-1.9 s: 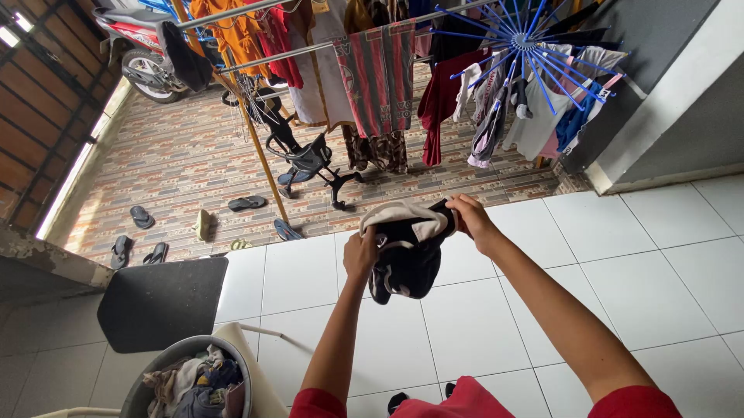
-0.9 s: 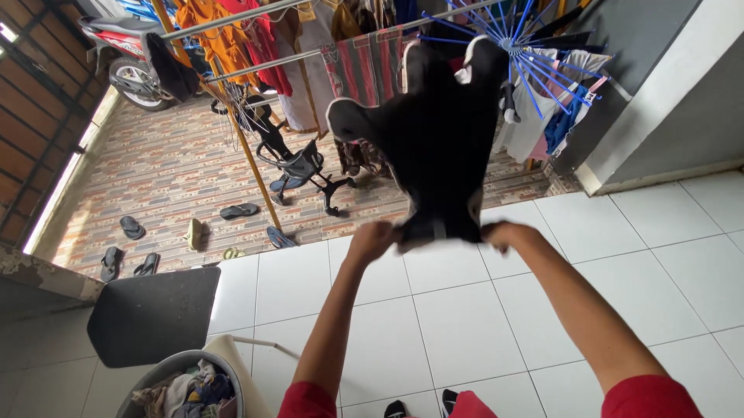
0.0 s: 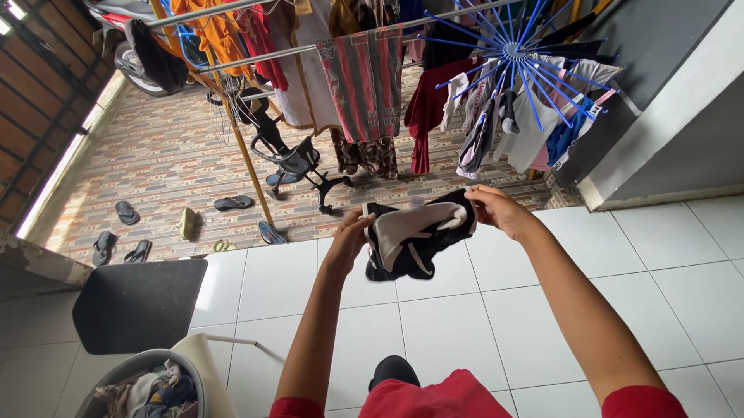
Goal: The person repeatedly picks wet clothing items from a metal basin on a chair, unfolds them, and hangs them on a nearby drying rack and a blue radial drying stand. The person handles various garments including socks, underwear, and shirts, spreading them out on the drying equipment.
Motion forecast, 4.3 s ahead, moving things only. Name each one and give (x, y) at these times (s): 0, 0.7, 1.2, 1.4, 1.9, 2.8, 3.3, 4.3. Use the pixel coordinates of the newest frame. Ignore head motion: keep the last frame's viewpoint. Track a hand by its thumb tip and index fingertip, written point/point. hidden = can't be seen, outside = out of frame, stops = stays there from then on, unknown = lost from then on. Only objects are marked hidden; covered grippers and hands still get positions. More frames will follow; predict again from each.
black shorts with white trim: (416, 236) (379, 171) (362, 119) (371, 112) (367, 82) (414, 73) (408, 73) (425, 49)
left hand: (373, 218)/(374, 210) (338, 104)/(339, 98) (324, 75)/(326, 70) (330, 65)/(331, 63) (341, 45)/(340, 46) (386, 31)/(386, 32) (381, 35)/(380, 40) (362, 48)/(362, 51)
right hand: (466, 195)/(466, 197) (398, 106)/(397, 111) (383, 57)/(376, 69) (386, 59)/(385, 65) (387, 26)/(391, 33) (431, 23)/(437, 35) (431, 35)/(437, 36) (440, 34)/(442, 36)

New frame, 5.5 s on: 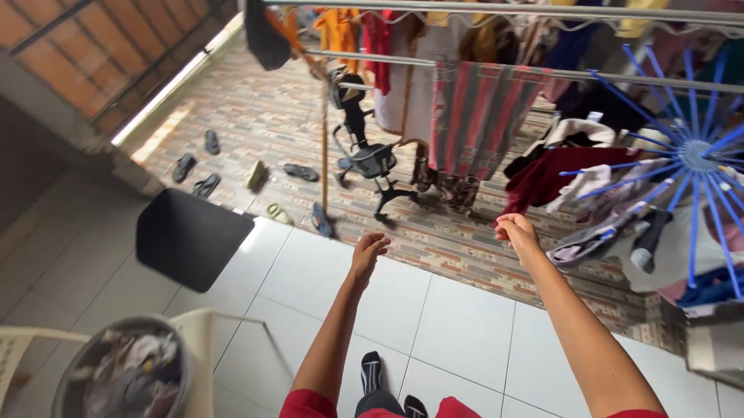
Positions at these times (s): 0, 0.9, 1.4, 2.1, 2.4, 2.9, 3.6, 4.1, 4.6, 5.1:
grey-purple shorts: (102, 392) (102, 392) (102, 392) (102, 392) (94, 413) outside outside (142, 342) (308, 323) (411, 316)
left hand: (389, 239)/(383, 235) outside outside outside outside outside outside (112, 335)/(114, 329) (304, 286)/(300, 275) (378, 250)/(381, 239)
right hand: (499, 223)/(497, 220) (220, 341)/(222, 335) (126, 409)/(133, 400) (123, 394)/(109, 392) (108, 391)/(102, 392) outside outside (128, 297)/(147, 300) (285, 315)/(307, 288) (440, 298)/(438, 272)

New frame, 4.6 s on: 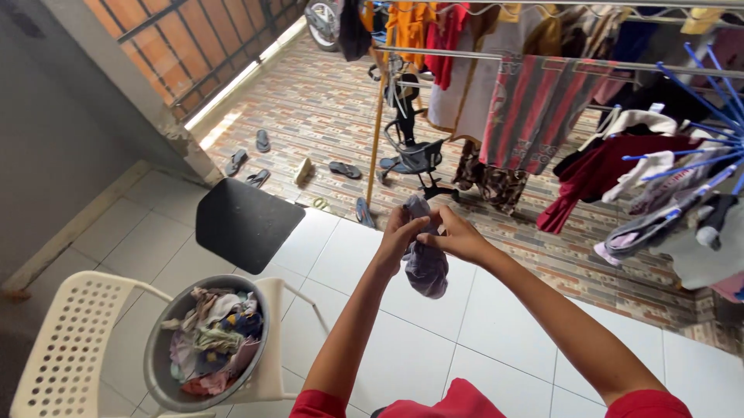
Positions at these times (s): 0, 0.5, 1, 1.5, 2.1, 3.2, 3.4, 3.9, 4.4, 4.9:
grey-purple shorts: (424, 253) (501, 262) (606, 91) (469, 275) (518, 218) (574, 181) (577, 176) (562, 148) (512, 116) (518, 86)
left hand: (425, 220)/(417, 213) (488, 195)/(489, 187) (519, 97)/(513, 70) (458, 197)/(462, 194) (509, 164)/(501, 163) (606, 117)/(624, 103) (615, 100)/(630, 85) (575, 69)/(583, 58) (518, 52)/(519, 45) (513, 34)/(512, 27)
right hand: (417, 237)/(428, 220) (547, 236)/(542, 216) (643, 119)/(660, 120) (516, 208)/(519, 206) (521, 164)/(529, 168) (614, 192)/(587, 209) (631, 179)/(625, 184) (631, 110)/(628, 115) (567, 79)/(564, 84) (587, 32)/(590, 34)

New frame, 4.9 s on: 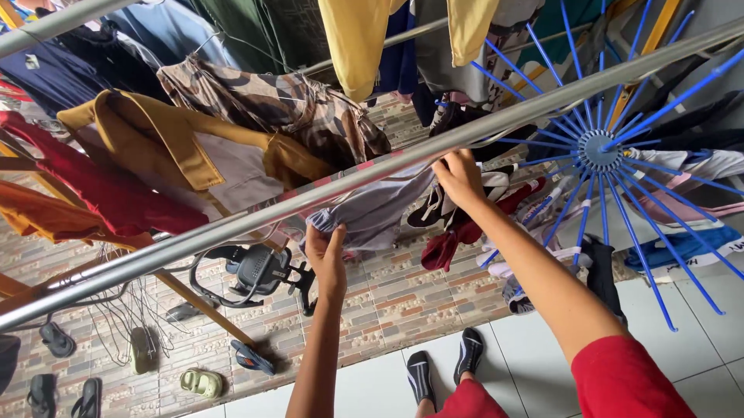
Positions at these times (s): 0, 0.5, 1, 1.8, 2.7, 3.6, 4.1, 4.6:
grey-purple shorts: (374, 211) (363, 180) (362, 165) (359, 159) (399, 185) (496, 162) (511, 140) (511, 140)
left hand: (342, 230)/(333, 221) (346, 209)/(334, 196) (341, 216)/(336, 209) (339, 207)/(336, 201) (362, 218)/(357, 214) (426, 194)/(419, 198) (433, 201)/(425, 196) (437, 206)/(432, 197)
right hand: (434, 166)/(436, 162) (420, 158)/(423, 155) (406, 158)/(409, 154) (398, 149)/(403, 149) (448, 175)/(450, 173) (536, 153)/(540, 154) (550, 171)/(553, 171) (579, 193)/(582, 193)

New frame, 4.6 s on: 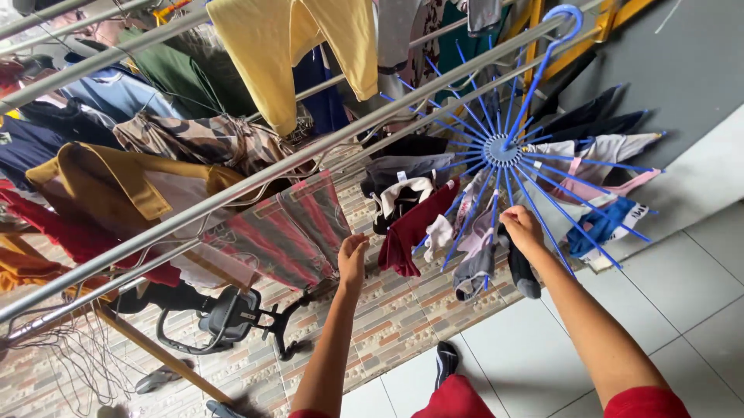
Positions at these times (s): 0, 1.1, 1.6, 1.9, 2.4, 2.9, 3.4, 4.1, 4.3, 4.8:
left hand: (368, 243)/(363, 234) (378, 398)/(369, 388) outside outside outside unknown
right hand: (500, 215)/(504, 214) (482, 317)/(479, 313) outside outside outside outside outside outside unknown

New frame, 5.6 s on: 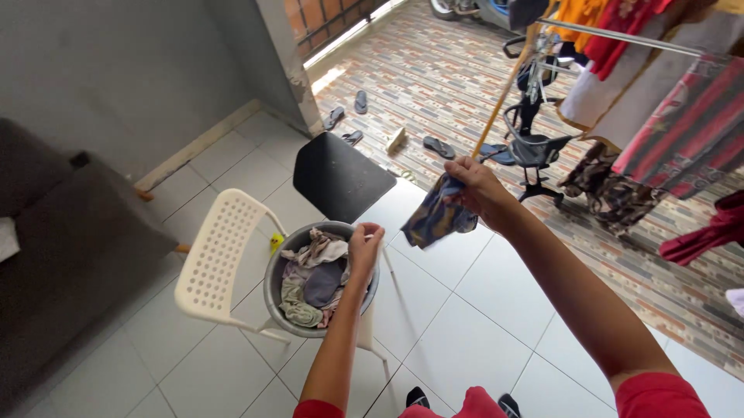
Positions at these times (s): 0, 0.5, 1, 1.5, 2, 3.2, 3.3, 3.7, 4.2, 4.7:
navy shorts with yellow print: (442, 214) (569, 200) (647, 266) (717, 268) outside outside outside outside outside outside
left hand: (383, 231)/(379, 228) (537, 231)/(536, 236) (718, 232)/(711, 227) outside outside outside outside outside outside outside
right hand: (442, 164)/(448, 171) (653, 150)/(662, 152) outside outside outside outside outside outside outside outside

